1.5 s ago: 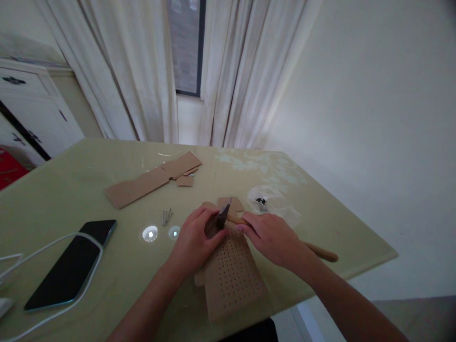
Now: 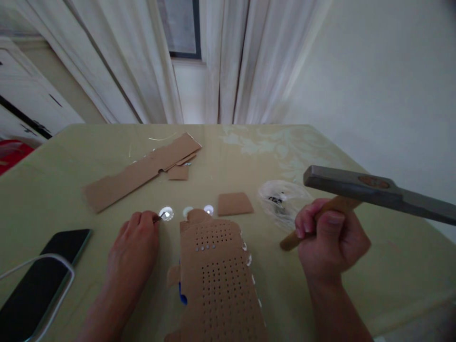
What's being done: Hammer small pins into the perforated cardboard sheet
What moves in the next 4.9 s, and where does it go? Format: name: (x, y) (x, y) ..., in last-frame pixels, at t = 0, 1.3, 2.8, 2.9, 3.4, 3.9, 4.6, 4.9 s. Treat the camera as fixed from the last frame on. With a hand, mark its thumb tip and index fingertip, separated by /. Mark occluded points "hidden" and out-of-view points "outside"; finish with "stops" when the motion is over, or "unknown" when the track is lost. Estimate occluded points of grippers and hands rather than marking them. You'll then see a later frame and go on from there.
hammer with wooden handle: (346, 202) (359, 200) (342, 204) (339, 204) (340, 203) (338, 204) stops
small metal pin: (160, 217) (163, 207) (212, 237) (212, 236) (213, 238) stops
left hand: (154, 222)/(157, 223) (165, 211)/(162, 206) (209, 242)/(212, 239) (210, 241)/(212, 237) (208, 243)/(214, 241) stops
right hand: (332, 209)/(312, 217) (344, 206)/(319, 214) (331, 211)/(308, 217) (329, 212)/(307, 217) (329, 211)/(308, 218) (328, 212)/(307, 220) stops

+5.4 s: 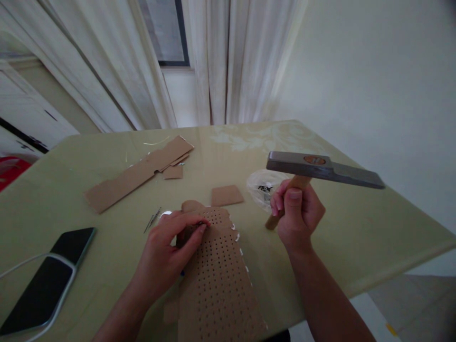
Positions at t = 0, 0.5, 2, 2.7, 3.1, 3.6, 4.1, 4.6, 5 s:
hammer with wooden handle: (301, 181) (294, 181) (238, 208) (242, 201) (244, 200) (242, 206) (239, 215) (238, 215) (241, 203)
small metal pin: (206, 224) (208, 223) (214, 217) (214, 216) (214, 217) (213, 218) hidden hidden hidden
left hand: (201, 227)/(207, 224) (205, 227)/(209, 225) (213, 220)/(217, 218) (213, 220)/(217, 217) (213, 221)/(218, 218) (213, 222)/(217, 220) (217, 228)/(216, 215) (217, 229)/(215, 211) (216, 228)/(211, 207)
right hand: (292, 187)/(281, 198) (286, 187)/(277, 199) (235, 214)/(251, 222) (237, 213)/(252, 220) (238, 212)/(253, 221) (238, 216)/(251, 224) (238, 219)/(248, 225) (236, 220)/(244, 226) (237, 209)/(249, 221)

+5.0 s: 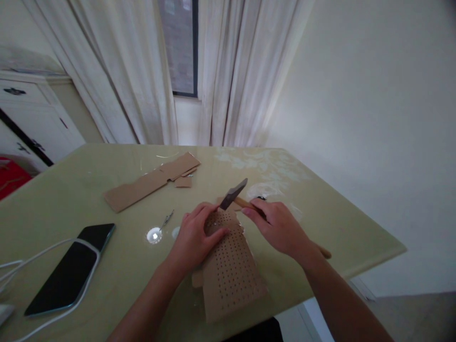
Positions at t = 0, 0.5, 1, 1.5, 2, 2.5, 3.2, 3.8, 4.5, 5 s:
hammer with wooden handle: (247, 205) (280, 187) (304, 186) (302, 184) (295, 182) stops
perforated cardboard sheet: (228, 268) (228, 268) (220, 256) (221, 261) (224, 264) stops
small metal pin: hidden hidden hidden hidden hidden (170, 216) (231, 214) (226, 221) stops
left hand: (224, 227)/(221, 210) (206, 211)/(190, 196) (215, 223)/(206, 225) (214, 225)/(209, 226) (169, 216)/(162, 215) (167, 219)/(165, 223) (228, 212)/(230, 214) (217, 219)/(226, 221) (215, 221)/(228, 223) (221, 223)/(230, 222)
right hand: (244, 209)/(252, 220) (276, 190)/(269, 196) (299, 188)/(288, 197) (292, 188)/(285, 197) (285, 188)/(281, 197) stops

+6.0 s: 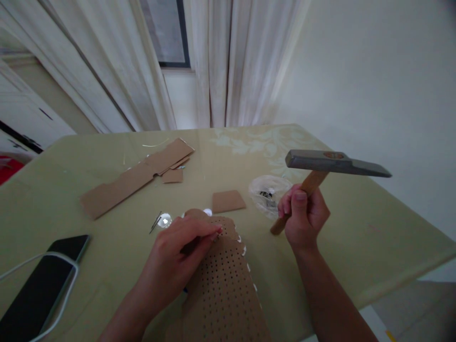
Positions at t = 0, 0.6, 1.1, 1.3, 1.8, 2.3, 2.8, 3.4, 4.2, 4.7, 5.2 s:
hammer with wooden handle: (314, 180) (313, 180) (313, 180) (312, 180) (312, 180) (311, 180) (297, 182) (262, 218) (264, 218) (262, 226) (268, 221)
small metal pin: (219, 234) (219, 234) (219, 234) (220, 234) (220, 234) (220, 234) (223, 234) (226, 229) stops
left hand: (211, 233)/(220, 232) (209, 234)/(221, 233) (210, 235)/(222, 234) (209, 233)/(222, 233) (208, 234)/(221, 233) (209, 235)/(223, 234) (218, 235)/(224, 230) (222, 231)/(226, 230) stops
right hand: (298, 189)/(292, 200) (297, 189)/(291, 199) (297, 189)/(290, 199) (297, 190)/(291, 200) (296, 190)/(290, 200) (296, 191)/(290, 200) (287, 192)/(283, 201) (266, 234)/(282, 246) (265, 235)/(281, 242) (263, 240)/(280, 249) (267, 237)/(281, 244)

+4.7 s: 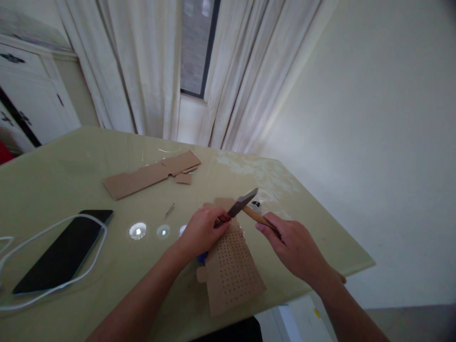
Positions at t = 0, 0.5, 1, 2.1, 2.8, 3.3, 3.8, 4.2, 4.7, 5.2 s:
hammer with wooden handle: (256, 217) (261, 213) (264, 211) (252, 223) (272, 182) (284, 198) (293, 189) (277, 190) (237, 196) (295, 193)
left hand: (227, 222)/(228, 224) (227, 222)/(229, 223) (228, 222)/(231, 224) (231, 229)/(233, 211) (227, 226)/(229, 205) (220, 217)/(229, 215) (173, 204)/(165, 200) (169, 206)/(166, 210) (175, 204)/(171, 208) (174, 205)/(171, 209)
right hand: (258, 223)/(266, 233) (261, 221)/(267, 231) (262, 221)/(268, 230) (253, 228)/(260, 238) (267, 190)/(266, 199) (274, 200)/(268, 206) (280, 192)/(276, 201) (262, 197)/(265, 201) (240, 202)/(242, 204) (274, 192)/(274, 198)

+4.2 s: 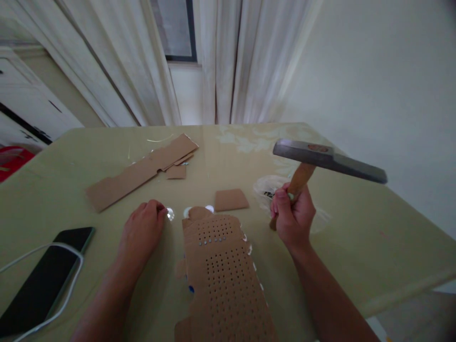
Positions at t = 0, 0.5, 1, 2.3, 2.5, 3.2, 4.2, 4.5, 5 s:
hammer with wooden handle: (302, 176) (242, 188) (338, 181) (325, 180) stops
small metal pin: (167, 212) (173, 211) (173, 210) (197, 212) (232, 231) stops
left hand: (162, 208)/(162, 212) (169, 206)/(168, 209) (169, 206)/(168, 209) (190, 203)/(185, 201) (227, 222)/(234, 228) (230, 227)/(235, 235) stops
right hand: (278, 189)/(283, 194) (246, 197)/(251, 197) (298, 181)/(298, 188) (294, 181)/(290, 189) stops

